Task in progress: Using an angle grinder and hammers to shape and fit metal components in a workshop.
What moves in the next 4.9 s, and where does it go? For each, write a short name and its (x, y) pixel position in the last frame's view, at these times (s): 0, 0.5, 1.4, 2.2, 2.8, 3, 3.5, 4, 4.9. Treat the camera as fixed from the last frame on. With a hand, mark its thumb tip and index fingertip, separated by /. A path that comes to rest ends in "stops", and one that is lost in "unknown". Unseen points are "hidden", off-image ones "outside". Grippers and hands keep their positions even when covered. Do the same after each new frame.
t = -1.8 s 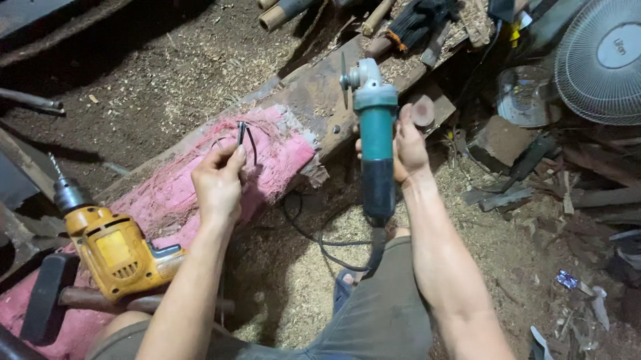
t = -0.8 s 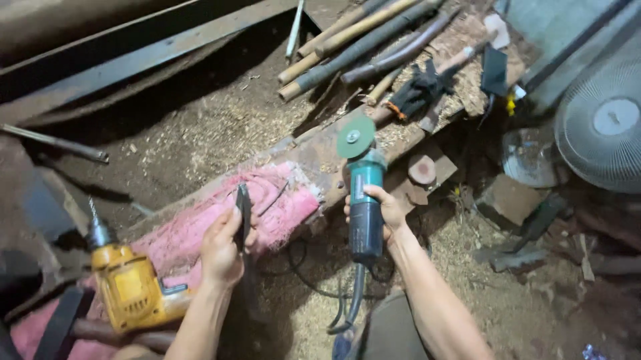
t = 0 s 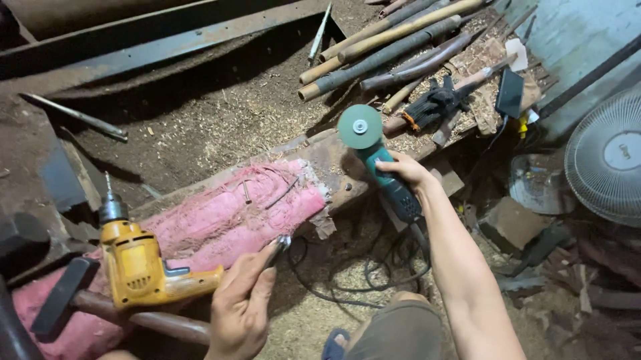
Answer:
teal angle grinder: (381, 165) (375, 159) (379, 152) (361, 161) stops
curved metal calipers: (274, 254) (229, 297) outside outside outside outside outside outside outside
small wooden-handled hammer: (105, 308) (105, 308) (105, 308) (105, 308) (105, 308) (105, 308) (105, 308) (90, 304) (62, 304)
left hand: (272, 272)/(273, 248) (225, 318)/(231, 288) outside/(103, 357) outside outside outside outside outside outside
right hand: (377, 165)/(372, 155) (376, 153)/(377, 141) (386, 156)/(391, 149) outside outside outside outside (87, 313)/(103, 275) (73, 297)/(92, 280)

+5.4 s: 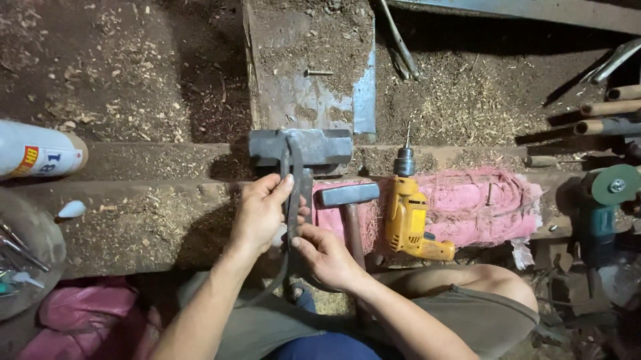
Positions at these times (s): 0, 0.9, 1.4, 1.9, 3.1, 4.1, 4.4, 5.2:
curved metal calipers: (295, 185) (295, 169) (300, 174) (299, 176) (298, 178) (300, 184) stops
small wooden-handled hammer: (352, 228) (352, 228) (352, 228) (352, 228) (364, 219) (319, 150) (314, 158) (349, 178)
left hand: (290, 177)/(301, 187) (257, 181)/(266, 179) (258, 176)/(249, 201) (255, 173)/(241, 203) (252, 167)/(245, 197) (245, 173)/(248, 184) (244, 173)/(247, 190) (255, 165)/(255, 187)
right hand: (292, 241)/(287, 243) (331, 213)/(321, 227) (328, 212)/(321, 225) (328, 213)/(324, 228) (362, 241)/(360, 226) (337, 188)/(326, 147) (335, 193)/(324, 156) (350, 197)/(332, 160)

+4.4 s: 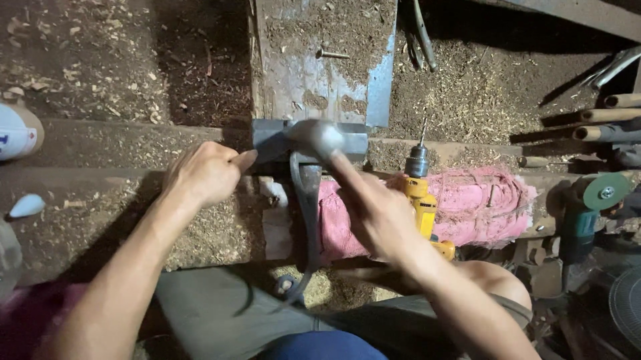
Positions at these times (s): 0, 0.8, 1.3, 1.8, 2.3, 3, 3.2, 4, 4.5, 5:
curved metal calipers: (298, 182) (299, 180) (304, 185) (303, 181) (300, 184) (287, 206) (289, 207) (302, 194) (312, 185) (310, 185)
small wooden-handled hammer: (339, 162) (379, 188) (335, 171) (368, 228) (371, 224) (371, 224) (371, 224) (371, 224) (371, 224) (362, 215)
left hand: (236, 165)/(239, 184) (248, 155)/(246, 179) (255, 163)/(250, 186) (256, 164)/(242, 200) (259, 172)/(257, 198) (271, 177)/(273, 205) (271, 178)/(273, 206) (264, 172)/(250, 200) (261, 160)/(236, 192) (270, 169)/(258, 199)
right hand: (347, 196)/(340, 156) (362, 201)/(348, 161) (350, 201)/(346, 169) (361, 238)/(373, 206) (317, 228)/(323, 224) (280, 262)/(289, 239) (289, 260)/(296, 239) (317, 239)/(312, 231) (345, 225)/(351, 220) (349, 226)/(372, 205)

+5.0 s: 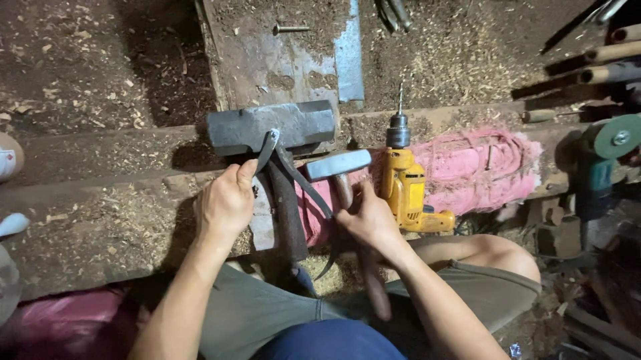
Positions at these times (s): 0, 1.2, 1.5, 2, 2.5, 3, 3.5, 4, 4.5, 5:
curved metal calipers: (293, 173) (299, 174) (294, 172) (293, 172) (293, 172) (293, 171) (288, 169) (295, 172) (288, 178) (282, 328)
small wooden-handled hammer: (346, 196) (359, 169) (325, 136) (343, 148) (370, 150) (427, 177) (398, 184) (329, 159) (358, 202) (342, 215)
left hand: (250, 162)/(244, 192) (244, 147)/(229, 191) (243, 147)/(226, 182) (239, 142)/(223, 185) (238, 151)/(224, 193) (241, 149)/(225, 178) (236, 151)/(217, 188) (239, 155)/(220, 191) (241, 167)/(218, 203) (282, 339)/(229, 332)
right hand: (343, 209)/(364, 185) (364, 186)/(351, 179) (325, 160)/(320, 140) (348, 167)/(340, 163) (353, 167)/(338, 151) (336, 167)/(331, 159) (353, 189)/(349, 165) (331, 175)/(334, 173) (350, 204)/(347, 203) (328, 319)/(311, 300)

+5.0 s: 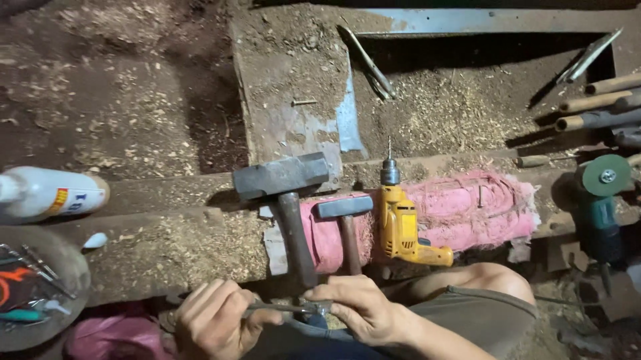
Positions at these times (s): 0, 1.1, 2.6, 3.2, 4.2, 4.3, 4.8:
curved metal calipers: (285, 308) outside (312, 304) (279, 276) (299, 178) (302, 176) (283, 178)
left hand: (284, 308)/(245, 307) outside/(246, 351) (249, 319)/(238, 323) (235, 319)/(247, 320) (256, 285)/(280, 284) (258, 286)/(282, 285) (257, 290)/(285, 287)
right hand: (325, 308)/(311, 290) outside (343, 329)/(330, 316) (347, 303)/(327, 295) (380, 221)/(356, 210) (379, 218)/(354, 208) (364, 221)/(340, 213)

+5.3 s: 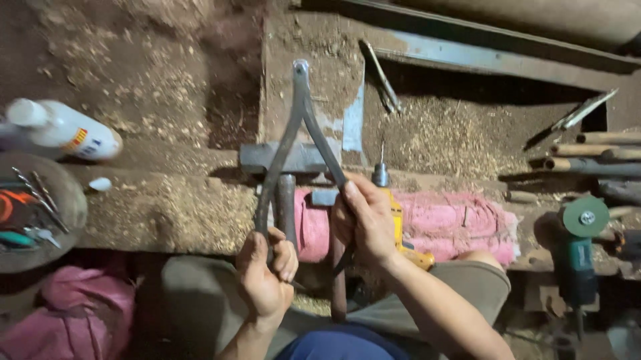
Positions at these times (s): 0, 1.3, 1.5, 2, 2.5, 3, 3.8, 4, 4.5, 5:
curved metal calipers: (286, 140) (267, 223) (265, 212) (293, 214) (300, 189) stops
small wooden-handled hammer: (339, 245) (339, 245) (339, 245) (339, 245) (339, 245) (345, 220) (353, 175) (319, 158) stops
left hand: (250, 235)/(278, 237) (235, 228)/(234, 197) (270, 237)/(264, 227) (274, 190)/(268, 202) (275, 164)/(260, 184) stops
right hand: (350, 185)/(330, 177) (273, 313)/(272, 272) (253, 315)/(259, 281) (312, 244)/(305, 247) (331, 219)/(332, 213) (343, 233)/(364, 211) (354, 203)/(364, 176) (323, 183)/(318, 152) (335, 180)/(324, 153) (327, 182)/(322, 154)

